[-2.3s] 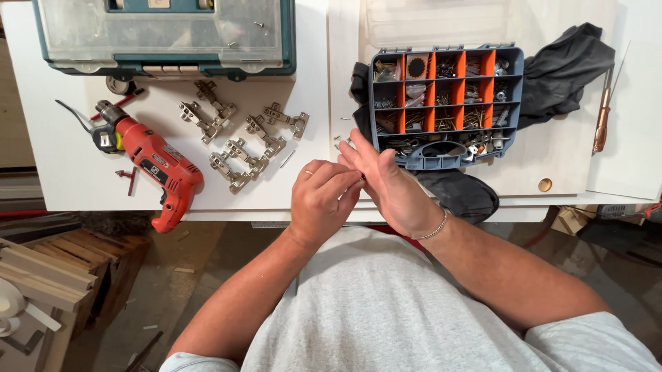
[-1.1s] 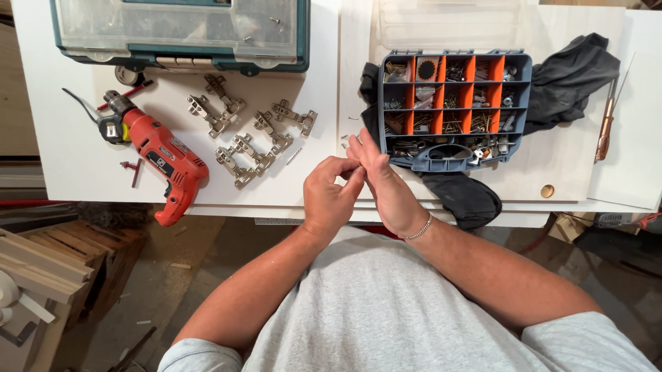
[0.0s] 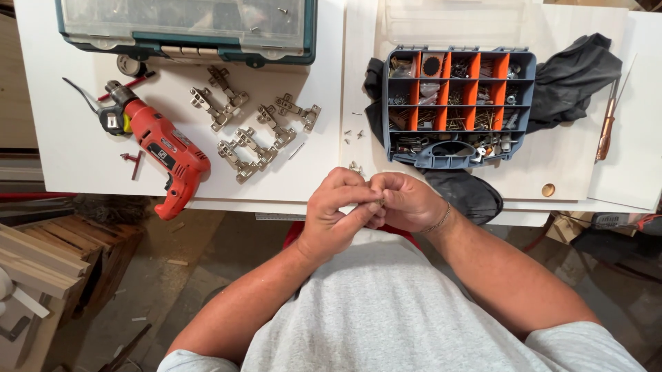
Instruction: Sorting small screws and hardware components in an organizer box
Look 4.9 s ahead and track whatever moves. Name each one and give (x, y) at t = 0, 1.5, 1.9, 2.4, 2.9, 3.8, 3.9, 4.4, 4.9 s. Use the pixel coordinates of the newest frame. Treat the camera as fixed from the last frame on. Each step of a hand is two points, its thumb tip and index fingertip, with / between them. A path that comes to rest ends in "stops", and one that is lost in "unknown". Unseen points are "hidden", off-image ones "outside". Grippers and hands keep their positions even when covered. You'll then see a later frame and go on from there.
left hand: (381, 204)/(382, 196) (344, 176)/(337, 173) (356, 180)/(353, 175) (340, 169)/(340, 166) (379, 196)/(375, 185) (359, 141)/(355, 134) (354, 142)/(349, 131) (337, 173)/(336, 168) (334, 175)/(332, 169)
right hand: (381, 192)/(376, 198) (393, 197)/(389, 202) (386, 195)/(384, 200) (383, 194)/(382, 199) (377, 187)/(373, 190) (385, 186)/(380, 190) (391, 187)/(387, 191) (371, 189)/(367, 171) (361, 177)/(362, 171)

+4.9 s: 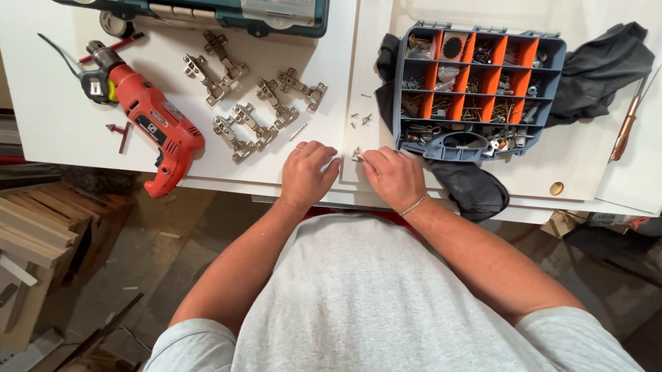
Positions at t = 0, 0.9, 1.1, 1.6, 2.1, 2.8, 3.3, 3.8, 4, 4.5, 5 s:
left hand: (336, 160)/(335, 154) (353, 163)/(348, 167) (349, 163)/(348, 163) (350, 162)/(349, 162) (350, 164)/(348, 162) (348, 168)/(345, 163) (348, 168)/(345, 163) (348, 167)/(346, 161) (347, 167)/(346, 162) (346, 166)/(341, 160) (346, 150)/(351, 144)
right hand: (365, 163)/(366, 157) (371, 170)/(371, 175) (368, 170)/(369, 173) (369, 170)/(378, 156) (356, 164)/(380, 156) (364, 160)/(382, 159) (368, 158)/(383, 155) (375, 162)/(387, 154) (377, 160)/(387, 153) (367, 171)/(370, 165) (354, 168)/(355, 170)

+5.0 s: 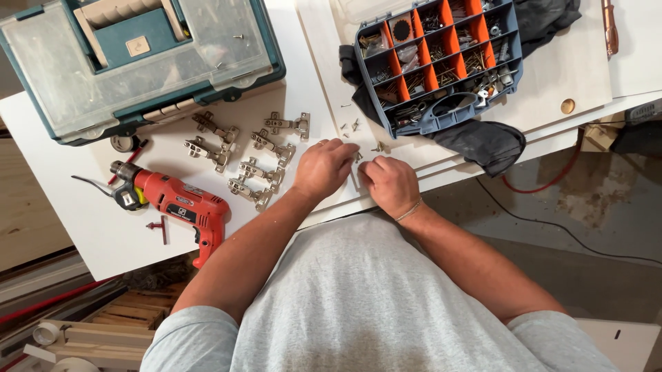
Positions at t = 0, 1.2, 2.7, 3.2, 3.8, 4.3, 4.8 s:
small cluster of short screws: (359, 156) (365, 169) stops
left hand: (351, 159)/(353, 151) (366, 180)/(358, 169) (365, 177)/(356, 170) (356, 180)/(348, 178) (360, 175)/(355, 179) (348, 183)/(345, 188) (340, 194)/(339, 200)
right hand: (365, 171)/(367, 172) (375, 165)/(375, 161) (383, 169)/(372, 162) (417, 138)/(413, 132) (406, 101)/(390, 80) (407, 85)/(392, 82) (397, 85)/(394, 81)

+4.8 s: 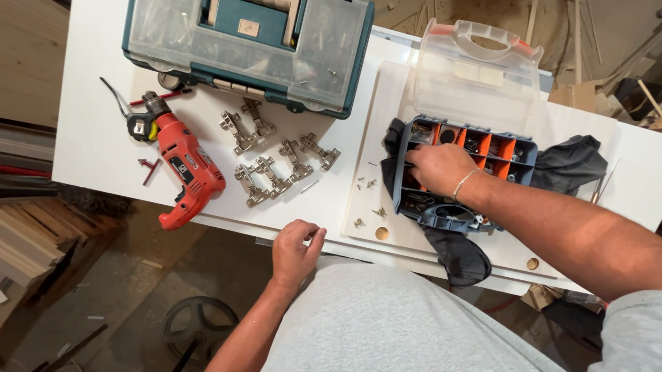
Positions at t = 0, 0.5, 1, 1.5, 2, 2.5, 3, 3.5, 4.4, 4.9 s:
handful of small screws: hidden hidden hidden (410, 159) (367, 191) (358, 217) (347, 229) (333, 230) (335, 224) (335, 221)
left hand: (322, 230)/(319, 234) (320, 233)/(315, 237) (324, 224)/(320, 229) (353, 206)/(351, 209) (348, 155)/(386, 153) (300, 177)/(382, 167) (298, 179)/(375, 184) (286, 174)/(367, 187) (287, 170)/(372, 185) (287, 171)/(367, 180)
right hand: (416, 170)/(415, 165) (414, 170)/(417, 169) (415, 169)/(415, 169) (416, 168)/(413, 166) (378, 185)/(368, 177) (364, 230)/(358, 222) (360, 215)/(364, 209) (350, 232)/(344, 224) (324, 245)/(325, 235) (327, 235)/(328, 228)

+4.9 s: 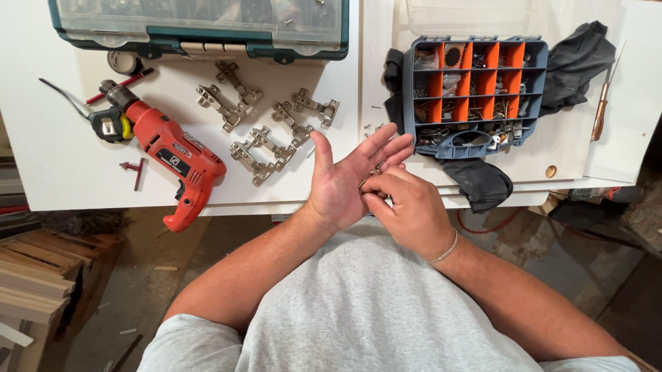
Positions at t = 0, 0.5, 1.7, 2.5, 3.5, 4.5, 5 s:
handful of small screws: (370, 178) (367, 178) (368, 189) (370, 189) (372, 193) (367, 189) (364, 183)
left hand: (306, 137)/(394, 126) (295, 133)/(391, 123) (298, 140)/(395, 138) (298, 141)/(394, 140) (305, 140)/(396, 142) (299, 139)/(392, 136) (299, 133)/(391, 130)
right hand: (365, 194)/(364, 188) (397, 176)/(397, 168) (379, 197)/(378, 194) (392, 181)/(391, 164) (395, 181)/(397, 176) (364, 199)/(373, 192) (412, 194)/(409, 191)

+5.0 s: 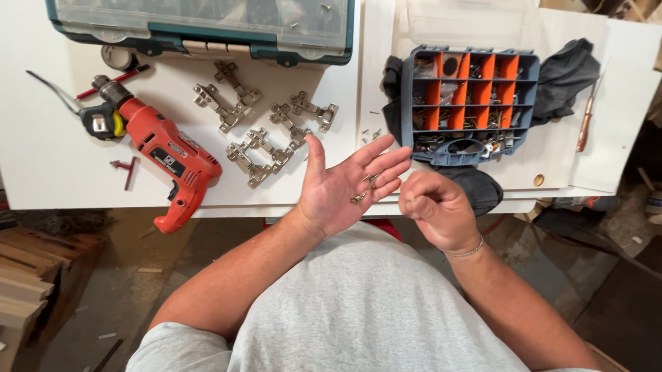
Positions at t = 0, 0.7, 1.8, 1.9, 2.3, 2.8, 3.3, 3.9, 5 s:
handful of small screws: (365, 188) (363, 187) (358, 185) (356, 184) (342, 179) (329, 178) (336, 170) (330, 160) (345, 139)
single silver screw: (326, 6) (326, 6) (326, 6) (326, 6) (326, 6) (326, 6) (335, 6) (346, 7) hidden
left hand: (302, 137)/(392, 137) (302, 135)/(389, 136) (304, 134)/(385, 141) (308, 135)/(383, 142) (335, 147)/(357, 162) (321, 148)/(337, 160) (295, 133)/(351, 126) (299, 129)/(342, 131) (335, 117)/(353, 123)
right hand: (412, 201)/(409, 197) (378, 179)/(378, 175) (382, 179)/(383, 177) (373, 179)/(377, 177) (377, 171)/(378, 168) (371, 108)/(373, 92) (322, 5)/(334, 2) (360, 15)/(360, 14) (371, 168)/(363, 156)

